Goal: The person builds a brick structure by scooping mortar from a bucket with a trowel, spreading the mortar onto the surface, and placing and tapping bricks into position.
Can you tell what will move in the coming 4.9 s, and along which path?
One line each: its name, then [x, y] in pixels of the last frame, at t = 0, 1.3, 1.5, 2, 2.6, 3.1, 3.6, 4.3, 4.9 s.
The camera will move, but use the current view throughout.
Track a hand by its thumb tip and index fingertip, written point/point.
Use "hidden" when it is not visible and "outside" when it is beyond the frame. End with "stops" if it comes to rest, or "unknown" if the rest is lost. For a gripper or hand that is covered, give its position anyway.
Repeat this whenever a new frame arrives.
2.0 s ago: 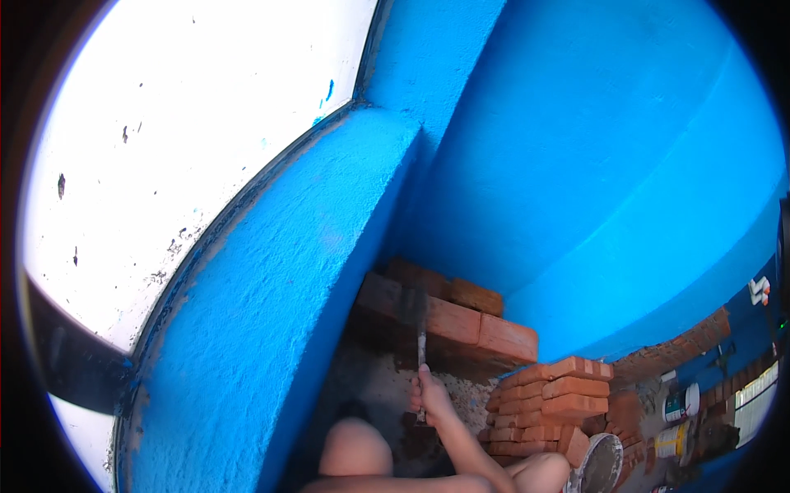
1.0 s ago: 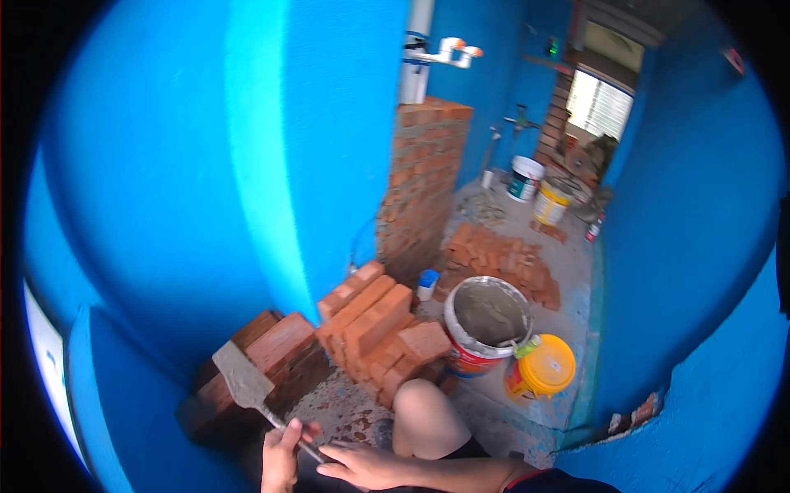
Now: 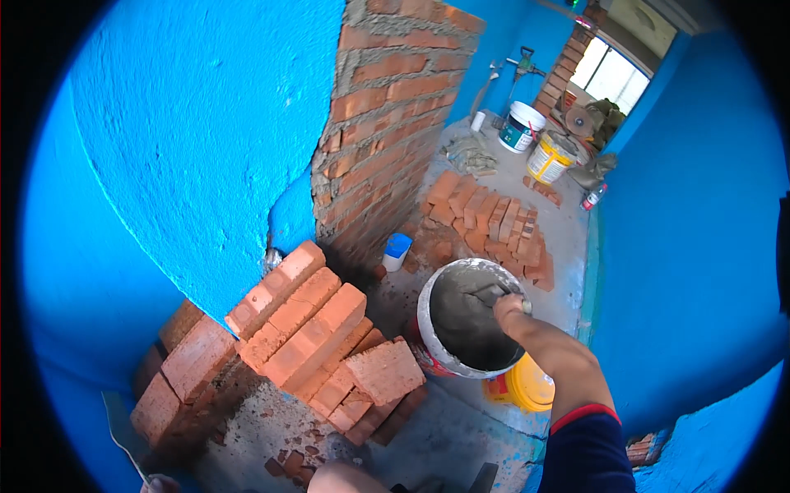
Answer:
long all-metal brick cleaver: [127, 451] [139, 478] outside [155, 484] [161, 461] [142, 479] outside outside outside
green-handled trowel: [496, 296] [508, 330] [498, 364] [189, 462] [122, 443] hidden [121, 472] [182, 490] [174, 468]
left hand: [154, 475]/[170, 479] [151, 490]/outside outside outside outside outside outside outside outside
right hand: [503, 309]/[504, 304] [506, 345]/[511, 346] [513, 371]/[518, 367] [254, 430]/[259, 427] [160, 417]/[145, 407] [133, 446]/[141, 424] [143, 439]/[155, 427] [220, 463]/[214, 451] [222, 445]/[212, 438]

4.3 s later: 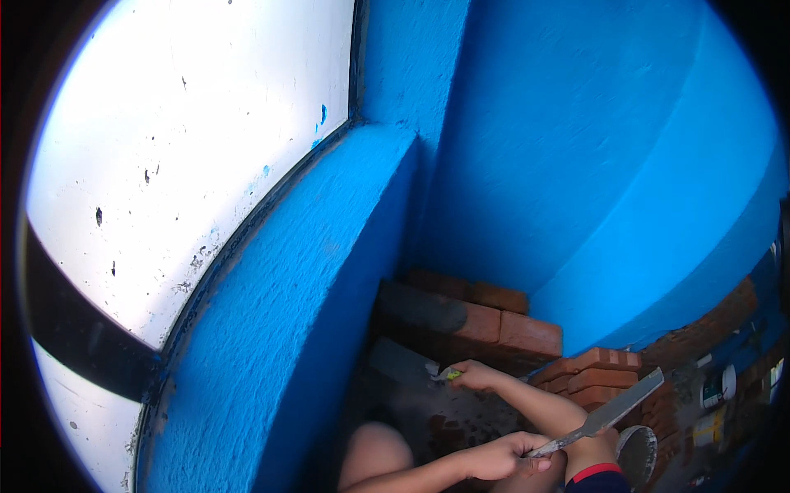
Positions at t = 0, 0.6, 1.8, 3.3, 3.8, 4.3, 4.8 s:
long all-metal brick cleaver: [583, 430] [582, 433] [543, 403] [472, 316] [443, 320] [443, 323] [438, 317]
green-handled trowel: [417, 367] [429, 354] [657, 376] [627, 467] [633, 453] [551, 351] [517, 318]
left hand: [551, 460]/[536, 468] [547, 464]/[547, 464] [516, 450]/[498, 456] [468, 354]/[461, 370] [450, 357]/[443, 368] [458, 367]/[447, 376] [456, 363]/[448, 368]
right hand: [449, 386]/[446, 375] [460, 380]/[455, 369] [648, 423]/[663, 408] [624, 487]/[626, 485] [634, 480]/[633, 480] [573, 371]/[574, 366] [528, 347]/[529, 333]

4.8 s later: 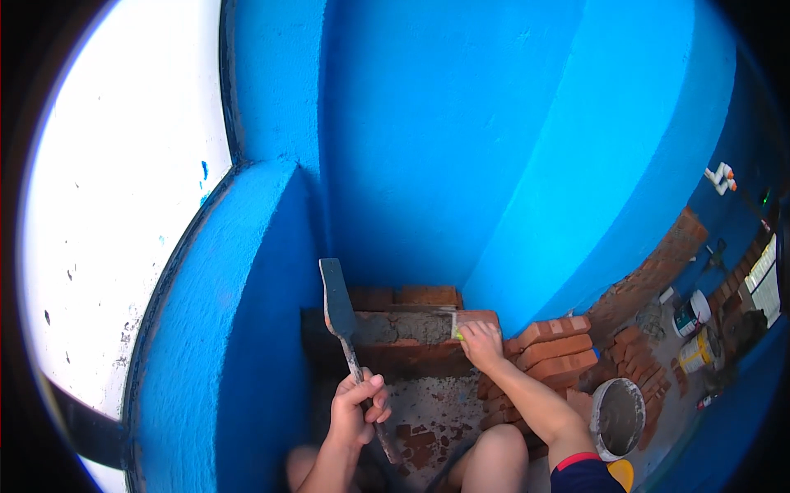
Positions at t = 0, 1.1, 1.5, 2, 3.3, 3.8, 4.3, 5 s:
long all-metal brick cleaver: [346, 339] [296, 351] [326, 327] [358, 302] [339, 353] [343, 335] [344, 326] [342, 331]
green-handled trowel: [444, 316] [631, 384] [606, 427] [601, 420] [577, 402] [490, 340] [487, 336] [482, 336]
left hand: [376, 379]/[369, 385] [330, 382]/[328, 396] [312, 368]/[323, 373] [367, 349]/[362, 369] [364, 373]/[356, 391] [377, 359]/[369, 378] [378, 349]/[369, 369] [376, 352]/[372, 370]
right hand: [464, 340]/[460, 327] [631, 425]/[637, 412] [606, 437]/[609, 438] [609, 438]/[609, 435] [598, 427]/[594, 425] [505, 347]/[508, 353] [503, 353]/[513, 348] [492, 364]/[495, 356]

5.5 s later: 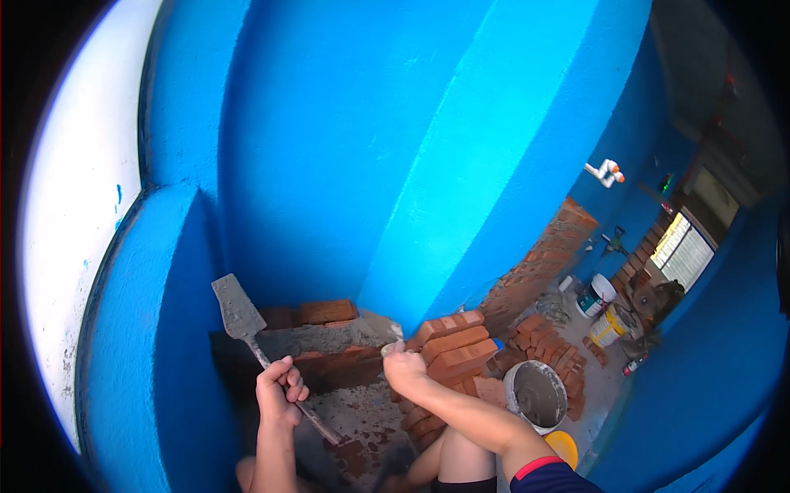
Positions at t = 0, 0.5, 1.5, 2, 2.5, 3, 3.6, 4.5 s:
long all-metal brick cleaver: [251, 341] [255, 338] [257, 337] [247, 334] [224, 342] [214, 343] stops
green-handled trowel: [385, 333] [382, 330] [414, 318] [377, 316] [307, 346] [309, 352] [330, 352] [323, 386]
left hand: [285, 359]/[280, 378] [287, 356]/[284, 374] [294, 356]/[288, 375] [283, 353]/[278, 373] [260, 358]/[257, 380] [248, 364]/[247, 381] [248, 359]/[249, 376] [254, 361]/[253, 379]
right hand: [395, 361]/[397, 352] [398, 355]/[400, 348] [422, 346]/[426, 340] [395, 340]/[398, 333] [323, 374]/[324, 363] [336, 361]/[327, 373] [340, 379]/[347, 378] [354, 414]/[350, 407]

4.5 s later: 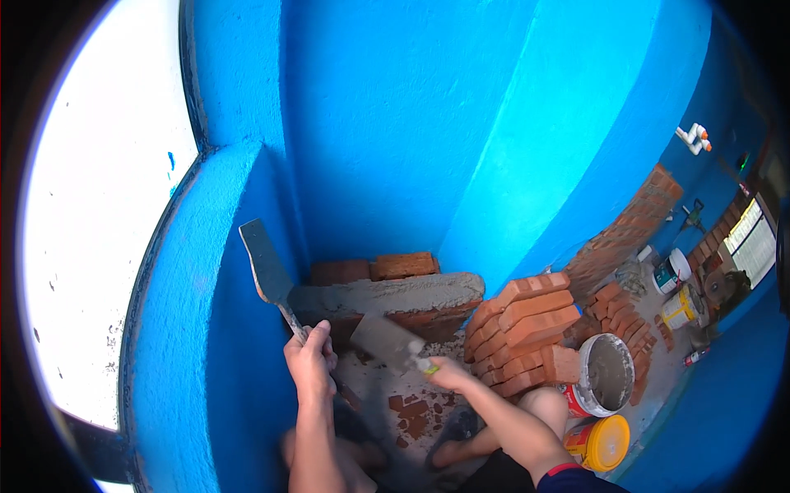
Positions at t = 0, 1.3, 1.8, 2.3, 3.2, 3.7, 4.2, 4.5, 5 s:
long all-metal brick cleaver: [283, 306] [330, 291] [323, 292] [311, 298] [294, 299] [408, 308] [419, 318] [424, 324] [484, 342]
green-handled trowel: [395, 345] [469, 289] [466, 327] [454, 331] [415, 282] [365, 280] [343, 294] [314, 310] [422, 302]
left hand: [323, 323]/[320, 342] [367, 313]/[361, 333] [360, 317]/[353, 336] [349, 321]/[343, 341] [333, 314]/[328, 336] [417, 353]/[400, 370] [426, 356]/[406, 374] [427, 364]/[408, 380] [471, 381]/[454, 393]
right hand: [423, 377]/[420, 369] [474, 324]/[475, 325] [440, 368]/[444, 361] [414, 353]/[424, 352] [431, 307]/[429, 302] [386, 325]/[388, 313] [364, 324]/[369, 310] [328, 326]/[345, 338] [434, 319]/[448, 326]

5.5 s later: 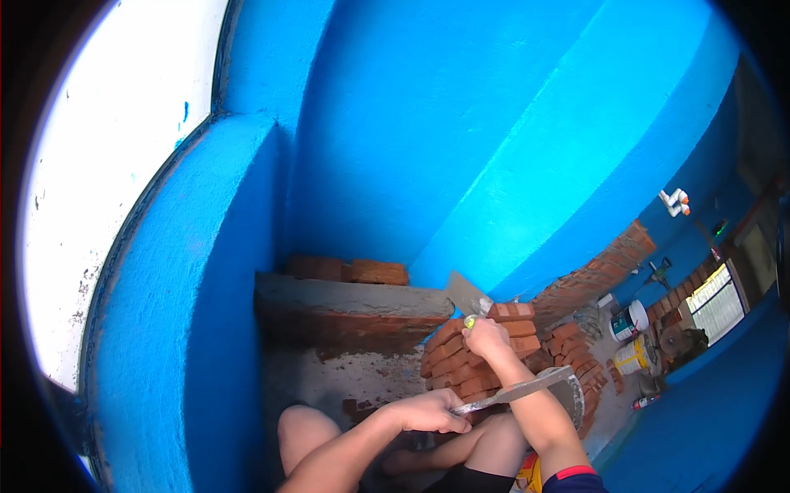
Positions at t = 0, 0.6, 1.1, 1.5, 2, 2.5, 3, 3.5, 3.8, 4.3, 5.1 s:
long all-metal brick cleaver: [496, 399] [379, 318] [476, 354] [550, 363] [555, 384] [556, 387] [531, 364] [493, 358] [514, 366] [496, 354] [439, 349]
green-handled trowel: [469, 299] [594, 397] [562, 443] stops
red brick: [521, 345] [521, 345] [521, 345] [521, 345] [506, 349] [458, 361] [405, 378] [412, 379] [419, 314] [383, 280] [308, 284]
left hand: [472, 428]/[454, 432] [406, 351]/[384, 368] [483, 375]/[467, 399] [506, 352]/[495, 338] [485, 358]/[489, 338] [435, 360]/[430, 358] [366, 360]/[410, 366] [381, 357]/[408, 357] [419, 327]/[410, 286] [360, 303]/[385, 258] [287, 306]/[316, 264]
right hand: [465, 330]/[477, 328] [584, 421]/[593, 418] [513, 439]/[511, 418] [518, 395]/[506, 403] [523, 394]/[518, 398] [525, 397]/[522, 403] [492, 403]/[492, 405] [468, 411]/[462, 413] [484, 410]/[474, 419] [477, 412]/[476, 415] [432, 409]/[434, 411]

